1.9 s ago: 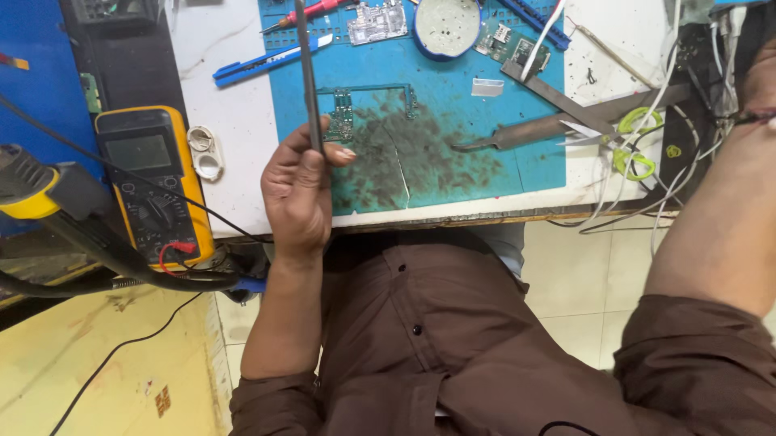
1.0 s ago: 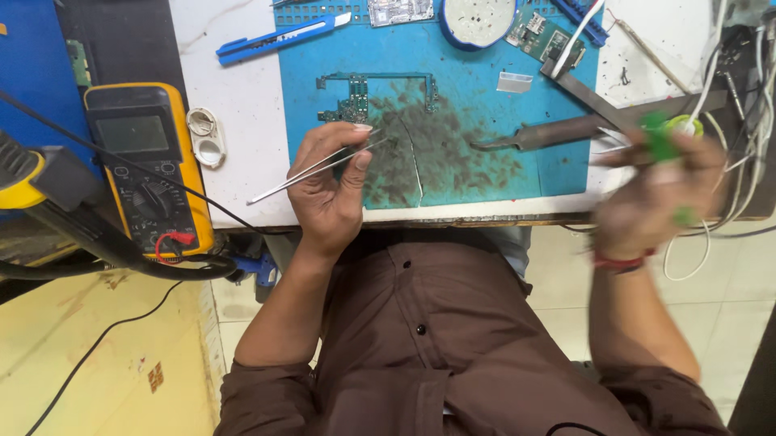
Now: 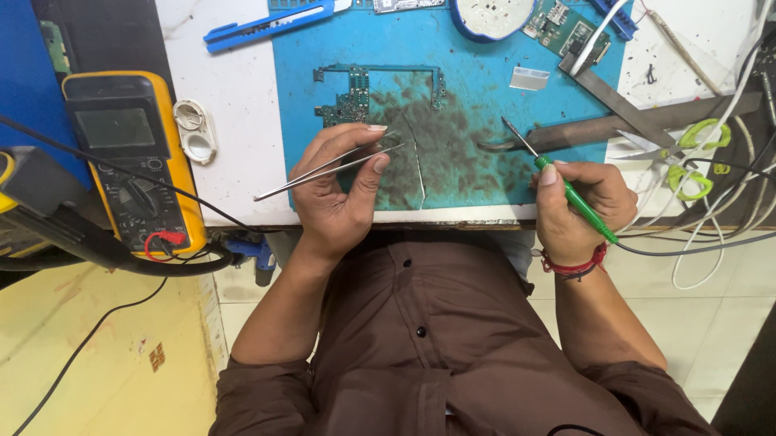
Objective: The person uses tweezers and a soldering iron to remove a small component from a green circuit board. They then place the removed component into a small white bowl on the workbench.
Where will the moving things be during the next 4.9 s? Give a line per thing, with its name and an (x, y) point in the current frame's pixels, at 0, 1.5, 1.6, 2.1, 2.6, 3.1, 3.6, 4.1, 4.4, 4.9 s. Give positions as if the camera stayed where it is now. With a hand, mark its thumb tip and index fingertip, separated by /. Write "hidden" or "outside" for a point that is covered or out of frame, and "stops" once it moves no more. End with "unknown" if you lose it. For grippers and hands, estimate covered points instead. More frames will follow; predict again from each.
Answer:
metal tweezers: (327, 171) (281, 137) (274, 117) (310, 98) (304, 136) (321, 133) stops
green-handled soldering iron: (566, 190) (563, 182) (547, 178) (476, 167) (467, 170) (467, 171) (466, 170) stops
green circuit board with long thin arm: (360, 94) (360, 94) (360, 94) (364, 97) (374, 102) stops
left hand: (385, 156)/(376, 132) (341, 119)/(328, 95) (334, 96)/(316, 71) (354, 88)/(345, 71) (354, 120)/(349, 108) (360, 121)/(357, 114) stops
right hand: (551, 166)/(562, 166) (549, 165)/(558, 158) (533, 165)/(543, 156) (459, 162)/(464, 148) (447, 161)/(457, 152) (447, 160)/(457, 153) (445, 161)/(454, 154) stops

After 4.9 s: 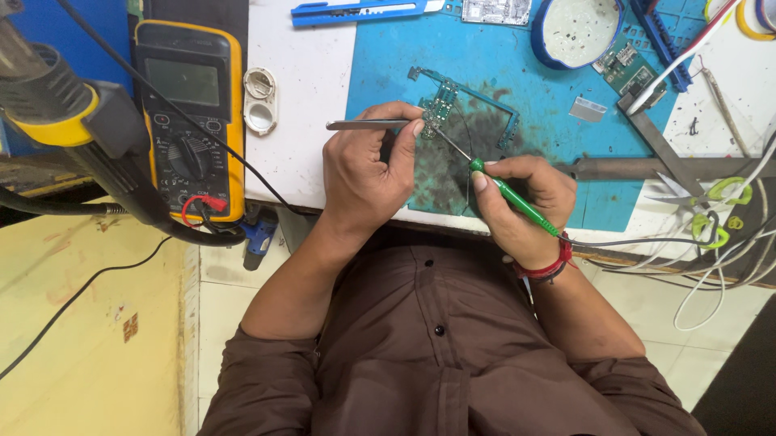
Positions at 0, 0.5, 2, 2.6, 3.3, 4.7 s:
metal tweezers: (378, 124) (374, 122) (364, 116) (379, 121) stops
green-handled soldering iron: (498, 184) (497, 183) (527, 172) (511, 183) (511, 184) (523, 190)
green circuit board with long thin arm: (441, 102) (440, 106) (455, 124) stops
right hand: (482, 172)/(491, 167) (479, 171)/(487, 164) (513, 164)/(525, 142) (497, 173)/(505, 170) (493, 172)/(502, 170) (510, 177)/(517, 178)

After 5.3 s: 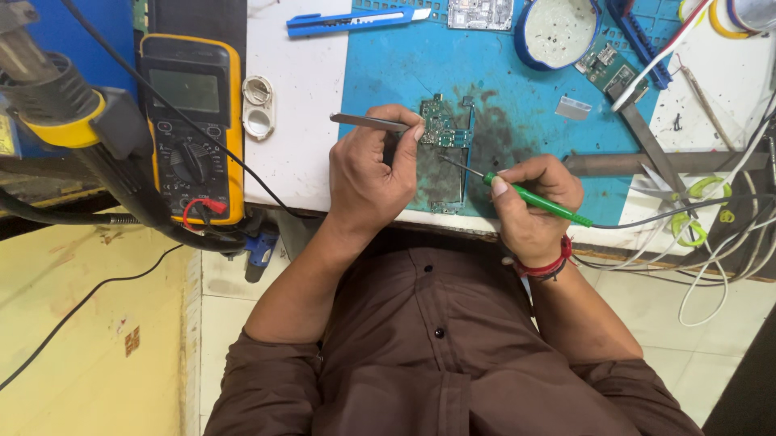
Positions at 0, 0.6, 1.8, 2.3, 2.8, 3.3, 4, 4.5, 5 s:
metal tweezers: (378, 124) (379, 125) (379, 126) (378, 126) (378, 126) (379, 124) (378, 126) (372, 121) (361, 117)
green-handled soldering iron: (515, 191) (511, 185) (506, 182) (506, 182) (506, 182) (505, 182) (506, 183) (522, 177) (541, 186)
right hand: (500, 179)/(508, 181) (496, 173)/(504, 170) (491, 172)/(498, 168) (488, 173)/(496, 169) (490, 172)/(498, 170) (488, 171)/(497, 169) (490, 173)/(497, 170) (507, 166)/(515, 159) (522, 172)/(528, 166)

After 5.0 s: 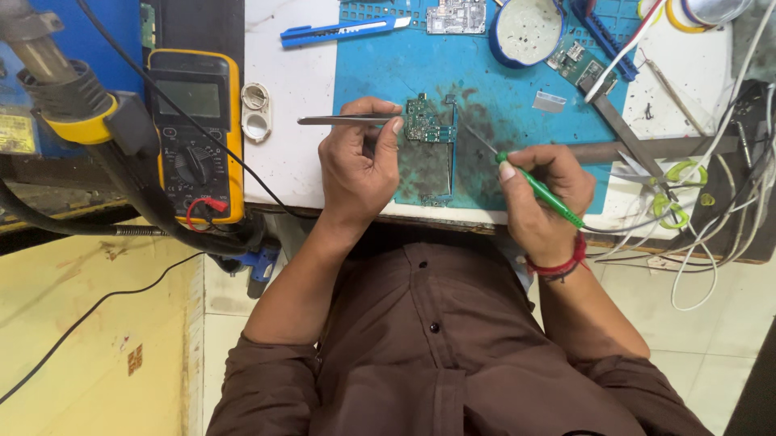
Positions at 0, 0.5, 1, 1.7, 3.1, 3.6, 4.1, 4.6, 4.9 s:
metal tweezers: (352, 120) (364, 121) (366, 126) stops
green-handled soldering iron: (526, 178) (493, 174) (490, 175) (490, 175) (498, 177) (486, 191) stops
left hand: (398, 119)/(393, 110) (403, 124)/(400, 121) (405, 127)/(402, 122) (405, 126)/(401, 121) (407, 128)/(404, 123) stops
right hand: (507, 166)/(512, 160) (477, 167)/(486, 163) (473, 167)/(482, 165) (474, 166)/(481, 164) (485, 168)/(485, 146) (468, 180)/(477, 176) stops

